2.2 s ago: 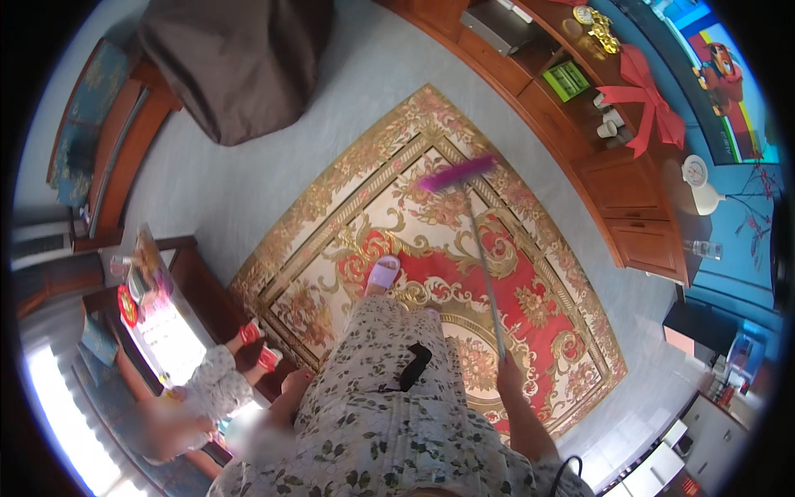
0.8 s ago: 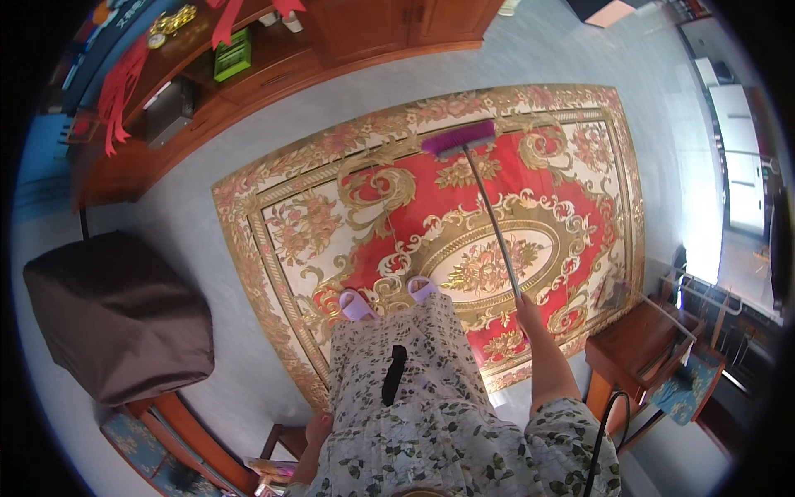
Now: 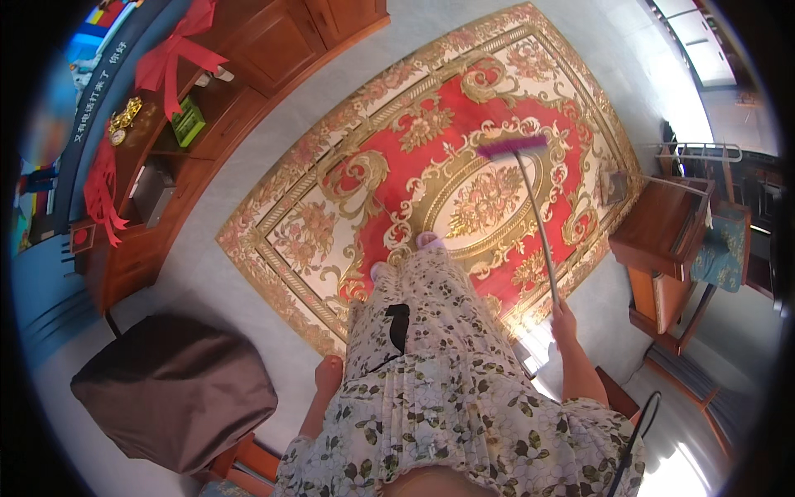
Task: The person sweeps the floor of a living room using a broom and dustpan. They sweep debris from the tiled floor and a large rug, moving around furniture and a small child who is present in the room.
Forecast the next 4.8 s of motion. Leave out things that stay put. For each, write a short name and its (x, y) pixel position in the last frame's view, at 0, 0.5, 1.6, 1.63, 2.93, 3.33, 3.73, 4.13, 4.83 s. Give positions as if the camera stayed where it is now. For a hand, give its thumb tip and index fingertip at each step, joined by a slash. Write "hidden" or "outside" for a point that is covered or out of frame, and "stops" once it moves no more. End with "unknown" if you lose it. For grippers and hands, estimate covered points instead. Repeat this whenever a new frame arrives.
purple broom with metal handle: (535, 214) (381, 84) (566, 214) (565, 203) (602, 224) (570, 274) (615, 166) (590, 216) (592, 88)
left hand: (339, 359)/(339, 362) (357, 361)/(355, 363) (342, 181)/(337, 182) (346, 173)/(341, 174) (487, 109)/(480, 105) (481, 81)/(472, 76) (574, 92)/(568, 90) (562, 87)/(555, 84) (547, 62)/(539, 61)
right hand: (556, 306)/(555, 298) (426, 132)/(427, 131) (565, 309)/(567, 305) (563, 300)/(565, 296) (573, 283)/(569, 284) (543, 332)/(536, 333) (601, 227)/(599, 224) (574, 278)/(569, 279) (596, 162)/(594, 156)

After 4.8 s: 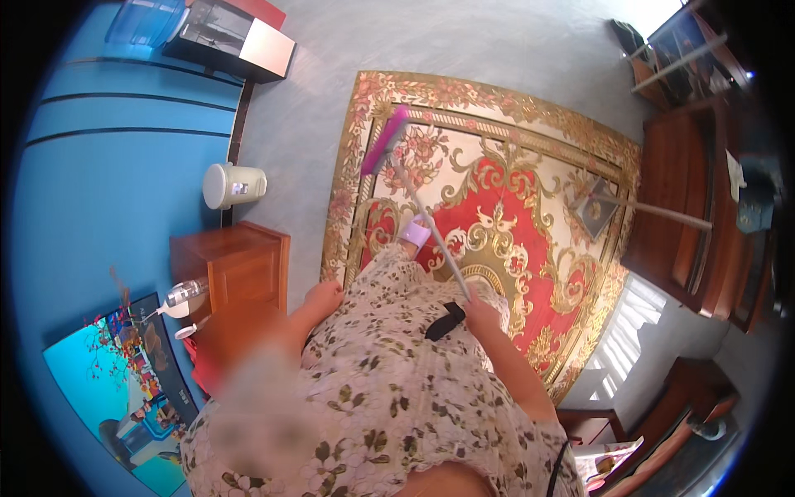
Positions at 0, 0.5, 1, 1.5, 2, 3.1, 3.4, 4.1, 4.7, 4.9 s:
purple broom with metal handle: (424, 215) (416, 152) (526, 272) (537, 368) (536, 371) (594, 166) (586, 246) (551, 309) (537, 392) (558, 415)
gray long-handled dustpan: (595, 207) (595, 207) (595, 207) (595, 207) (595, 207) (470, 104) (473, 103) (527, 181) (537, 274) (531, 295)
left hand: (342, 294)/(340, 293) (300, 284)/(298, 284) (342, 256)/(338, 255) (497, 230)/(493, 222) (667, 214)/(670, 179) (401, 49)/(396, 60) (415, 44)/(408, 57) (550, 129)/(535, 132) (567, 310)/(558, 306) (556, 348)/(549, 343)
right hand: (468, 307)/(469, 294) (457, 204)/(458, 205) (504, 367)/(509, 362) (501, 425)/(499, 424) (489, 441)/(483, 440) (566, 224)/(563, 224) (532, 293)/(531, 290) (497, 361)/(498, 359) (444, 419)/(456, 421) (494, 432)/(508, 434)

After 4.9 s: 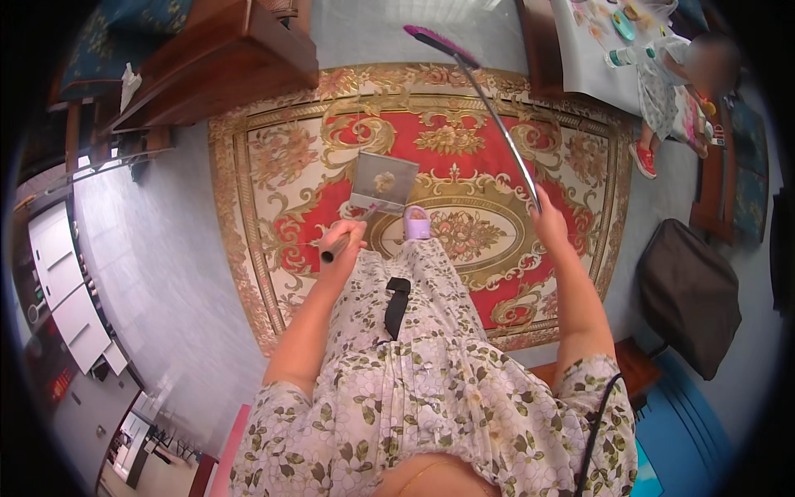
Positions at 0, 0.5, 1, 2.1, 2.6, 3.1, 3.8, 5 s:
purple broom with metal handle: (497, 122) (475, 192) (528, 225) (487, 205) (468, 242) (472, 234) (441, 114) (539, 206)
gray long-handled dustpan: (383, 184) (401, 178) (404, 177) (399, 175) (397, 176) (398, 176) (388, 190) (391, 192)
left hand: (363, 225)/(364, 231) (408, 210)/(401, 216) (421, 203)/(409, 210) (425, 199)/(412, 205) (427, 201)/(414, 207) (423, 201)/(410, 207) (391, 228)/(388, 232) (392, 219)/(384, 226)
right hand: (532, 212)/(536, 187) (515, 279)/(512, 251) (513, 274)/(525, 257) (527, 295)/(529, 265) (503, 323)/(505, 294) (511, 317)/(512, 286) (498, 188)/(485, 161) (538, 279)/(547, 256)

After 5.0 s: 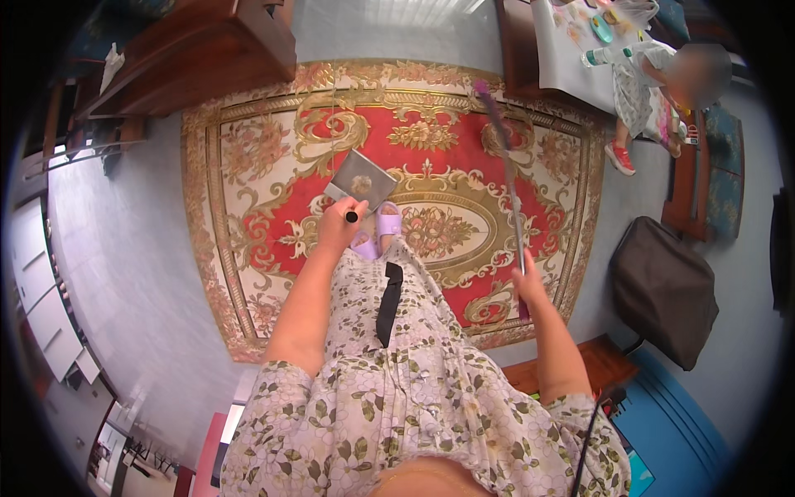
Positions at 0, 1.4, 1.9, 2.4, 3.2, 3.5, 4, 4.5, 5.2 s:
purple broom with metal handle: (512, 194) (442, 159) (464, 166) (480, 177) (449, 236) (373, 137) (455, 201) (413, 146) (471, 140)
gray long-handled dustpan: (360, 184) (375, 207) (389, 204) (383, 208) (354, 246) (351, 246) (351, 250) (356, 241) (367, 229)
left hand: (363, 204)/(355, 213) (390, 236)/(383, 243) (401, 227)/(400, 237) (398, 221)/(394, 230) (368, 263)/(369, 270) (369, 263)/(369, 271) (367, 260)/(367, 271) stops
right hand: (513, 267)/(521, 243) (513, 221)/(498, 194) (552, 199)/(529, 179) (532, 242)/(523, 214) (532, 272)/(514, 247) (459, 174)/(438, 151) (546, 222)/(523, 201) (485, 181)/(462, 159) (516, 192)/(503, 172)

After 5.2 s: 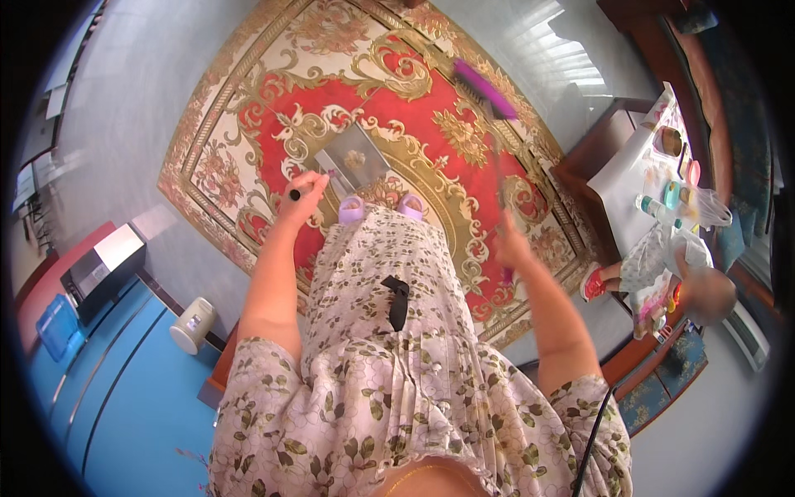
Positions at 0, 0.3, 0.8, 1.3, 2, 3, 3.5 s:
purple broom with metal handle: (498, 168) (449, 205) (434, 244) (424, 119) (509, 155) (413, 239) (503, 187)
gray long-handled dustpan: (352, 158) (344, 166) (335, 167) (324, 165) (336, 159) (325, 167) (332, 163)
left hand: (324, 179)/(321, 191) (319, 180)/(314, 194) (328, 182)/(322, 194) (330, 185)/(321, 195) (329, 176)/(323, 187) (332, 184)/(325, 195) (349, 182)/(340, 190)
right hand: (498, 240)/(501, 215) (482, 307)/(488, 276) (431, 309)/(446, 288) (464, 205)/(463, 171) (509, 236)/(519, 209) (410, 299)/(426, 276) (497, 258)/(510, 233)

